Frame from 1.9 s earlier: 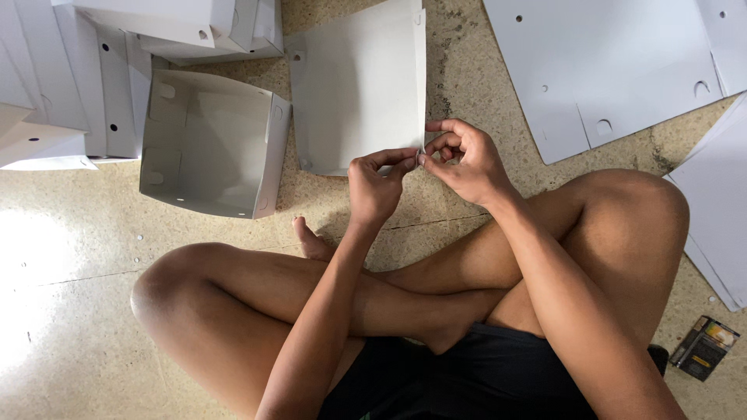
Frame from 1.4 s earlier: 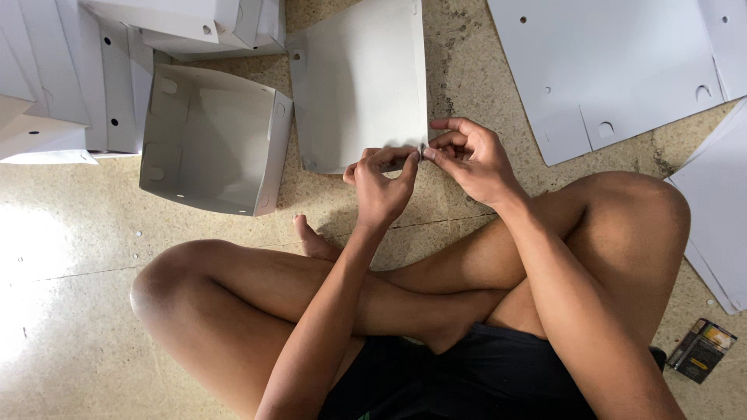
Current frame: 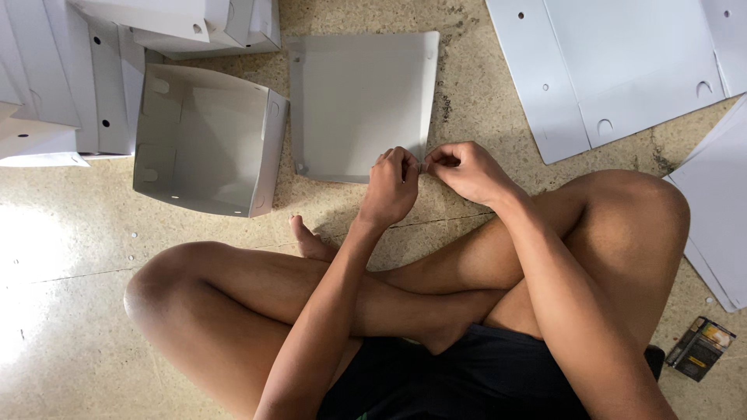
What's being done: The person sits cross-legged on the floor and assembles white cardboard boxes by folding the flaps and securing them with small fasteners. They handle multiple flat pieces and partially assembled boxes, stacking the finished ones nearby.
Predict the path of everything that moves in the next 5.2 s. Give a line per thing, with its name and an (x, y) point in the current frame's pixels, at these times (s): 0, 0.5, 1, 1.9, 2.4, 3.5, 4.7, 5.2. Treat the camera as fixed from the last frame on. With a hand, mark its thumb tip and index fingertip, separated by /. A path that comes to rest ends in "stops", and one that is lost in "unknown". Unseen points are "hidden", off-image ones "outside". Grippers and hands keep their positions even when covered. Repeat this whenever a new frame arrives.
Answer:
shallow white cardboard box lid: (362, 107) (358, 109) (351, 106) (356, 96) (349, 93) (349, 91) (345, 89) (355, 89)
left hand: (411, 165)/(414, 166) (423, 174)/(414, 156) (414, 167)/(405, 147) (419, 156)/(416, 157) (413, 154)/(416, 150) (411, 156)/(411, 155) (414, 157)/(416, 153) (432, 160)/(421, 153)
right hand: (425, 167)/(425, 168) (430, 163)/(431, 165) (429, 158)/(424, 162) (428, 153)/(425, 152) (422, 154)/(419, 152) (422, 155)/(422, 151) (425, 159)/(422, 156) (425, 155)/(429, 149)

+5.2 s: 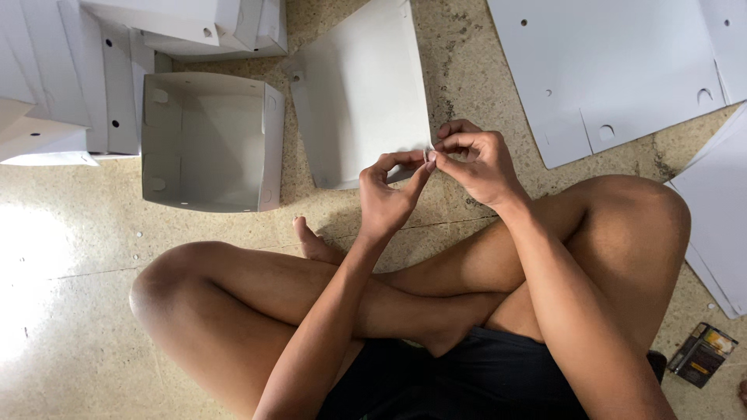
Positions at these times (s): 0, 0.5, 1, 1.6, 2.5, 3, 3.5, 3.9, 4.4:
shallow white cardboard box lid: (362, 93) (360, 93) (356, 96) (360, 95) (355, 98) (352, 105) (368, 140) (395, 156) (415, 158)
left hand: (436, 164)/(425, 156) (422, 160)/(422, 159) (421, 160)/(420, 159) (427, 161)/(425, 163) (419, 162)/(419, 153) (424, 165)/(424, 158) (423, 194)/(424, 182) (436, 191)/(431, 189) (466, 97)/(480, 98)
right hand: (429, 158)/(433, 153) (432, 160)/(432, 154) (428, 160)/(427, 159) (428, 160)/(436, 156) (427, 163)/(428, 155) (428, 166)/(424, 162) (427, 187)/(432, 169) (460, 131)/(463, 142) (484, 120)/(483, 126)

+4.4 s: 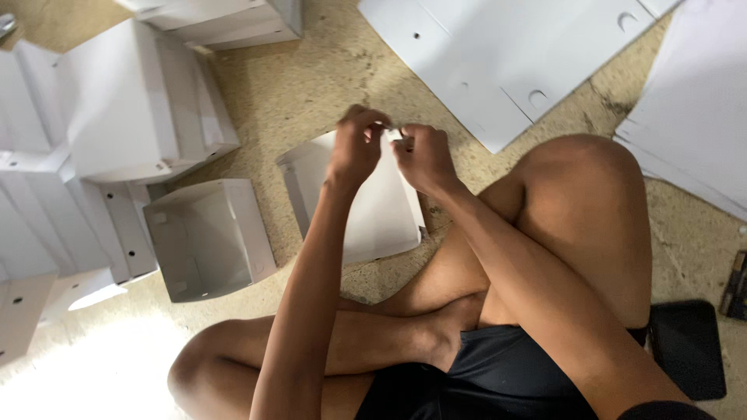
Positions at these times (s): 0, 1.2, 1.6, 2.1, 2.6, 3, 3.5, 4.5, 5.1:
shallow white cardboard box lid: (353, 196) (323, 227) (325, 227) (325, 229) (328, 226) (328, 228) (327, 228) (335, 226) (323, 197)
left hand: (380, 126)/(390, 123) (358, 174)/(335, 164) (350, 179)/(345, 171) (359, 172)/(352, 168) (358, 173)/(359, 170) (357, 173)/(361, 171) (355, 174)/(359, 171) (373, 173)/(372, 167) (394, 183)/(381, 174)
right hand: (395, 143)/(398, 147) (365, 166)/(367, 160) (366, 170)/(369, 168) (363, 172)/(366, 167) (367, 170)/(373, 166) (368, 170)/(373, 167) (363, 174)/(369, 168) (368, 177)/(375, 147) (390, 160)/(396, 162)

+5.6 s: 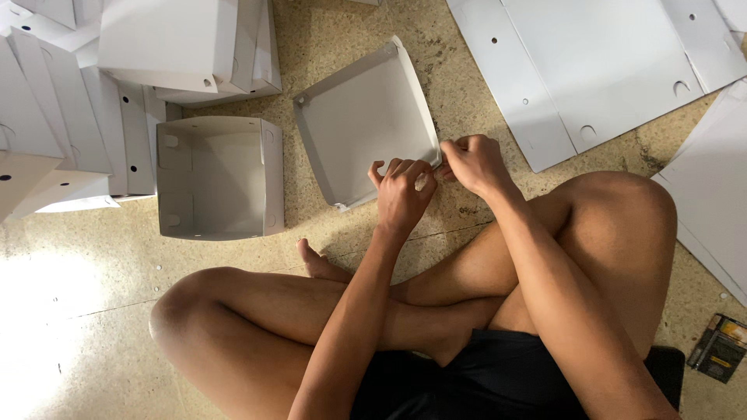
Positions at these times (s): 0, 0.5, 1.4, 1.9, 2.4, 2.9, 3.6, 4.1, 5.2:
shallow white cardboard box lid: (365, 126) (386, 161) (370, 169) (361, 157) (377, 98) (376, 100) (372, 102) (353, 119) (348, 115)
left hand: (430, 175)/(431, 173) (421, 194)/(422, 193) (422, 139)/(414, 116) (437, 174)/(436, 140) (415, 188)/(411, 186) (414, 182)/(410, 183) (403, 176)/(403, 179) (407, 174)/(406, 176) (407, 169)/(404, 173)
right hand: (445, 149)/(446, 164) (447, 139)/(446, 135) (450, 136)/(448, 130) (438, 140)/(447, 148) (419, 158)/(422, 167) (423, 162)/(427, 160) (410, 167)/(418, 163) (416, 168)/(418, 155) (412, 166)/(412, 148)

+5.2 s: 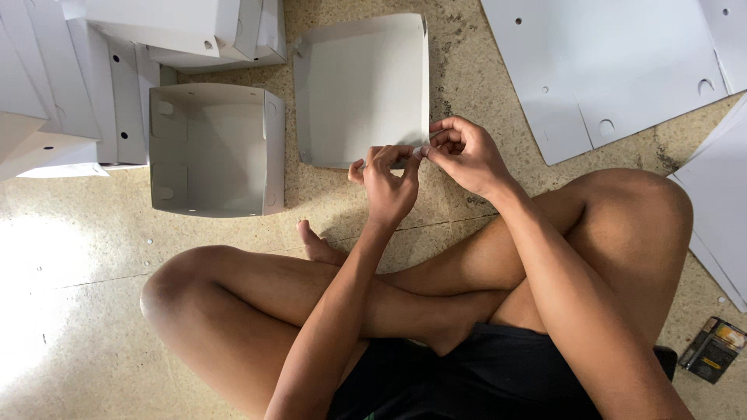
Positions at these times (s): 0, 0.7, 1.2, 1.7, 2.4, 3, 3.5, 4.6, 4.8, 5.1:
shallow white cardboard box lid: (362, 92) (392, 174) (363, 164) (359, 160) (368, 163) (361, 162) (368, 164) (373, 165) (376, 164) (377, 160)
left hand: (421, 154)/(418, 158) (411, 261)/(405, 240) (408, 227)/(408, 225) (404, 227)/(409, 219) (412, 227)/(402, 202) (407, 226)/(393, 200) (408, 225)/(391, 198) (415, 232)/(412, 227) (416, 232)/(415, 227) (411, 231)/(413, 217)
right hand: (425, 152)/(427, 132) (424, 244)/(437, 221) (421, 223)/(424, 207) (415, 225)/(424, 200) (417, 226)/(428, 202) (415, 230)/(426, 207) (418, 225)/(429, 206) (420, 223)/(434, 208) stops

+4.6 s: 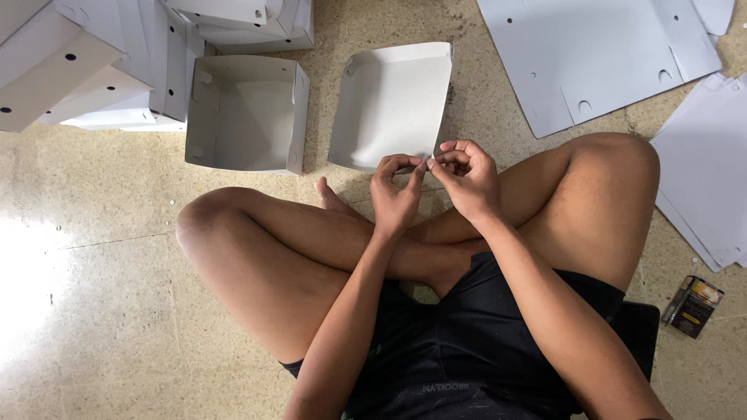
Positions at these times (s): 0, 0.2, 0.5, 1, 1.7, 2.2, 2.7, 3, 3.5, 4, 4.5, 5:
shallow white cardboard box lid: (391, 107) (394, 107) (395, 100) (378, 90) (370, 87) (370, 91) (369, 97) (371, 96) (371, 105) stops
left hand: (424, 165)/(422, 161) (425, 166)/(424, 163) (421, 163)/(423, 152) (428, 149)/(427, 144) (424, 128)/(427, 123) (428, 134)/(428, 126) (418, 138)/(427, 129) (425, 138)/(430, 132) (426, 145)/(429, 141) (420, 145)/(429, 141) (421, 146)/(430, 143) (424, 148)/(430, 131)
right hand: (428, 163)/(440, 151) (430, 163)/(442, 149) (431, 162)/(443, 148) (433, 156)/(439, 140) (434, 130)/(433, 116) (433, 130)/(432, 122) (426, 137)/(429, 128) (434, 139)/(435, 128) (434, 141)/(434, 137) (442, 145)/(432, 132) (428, 149)/(431, 137) (428, 149)/(432, 143)

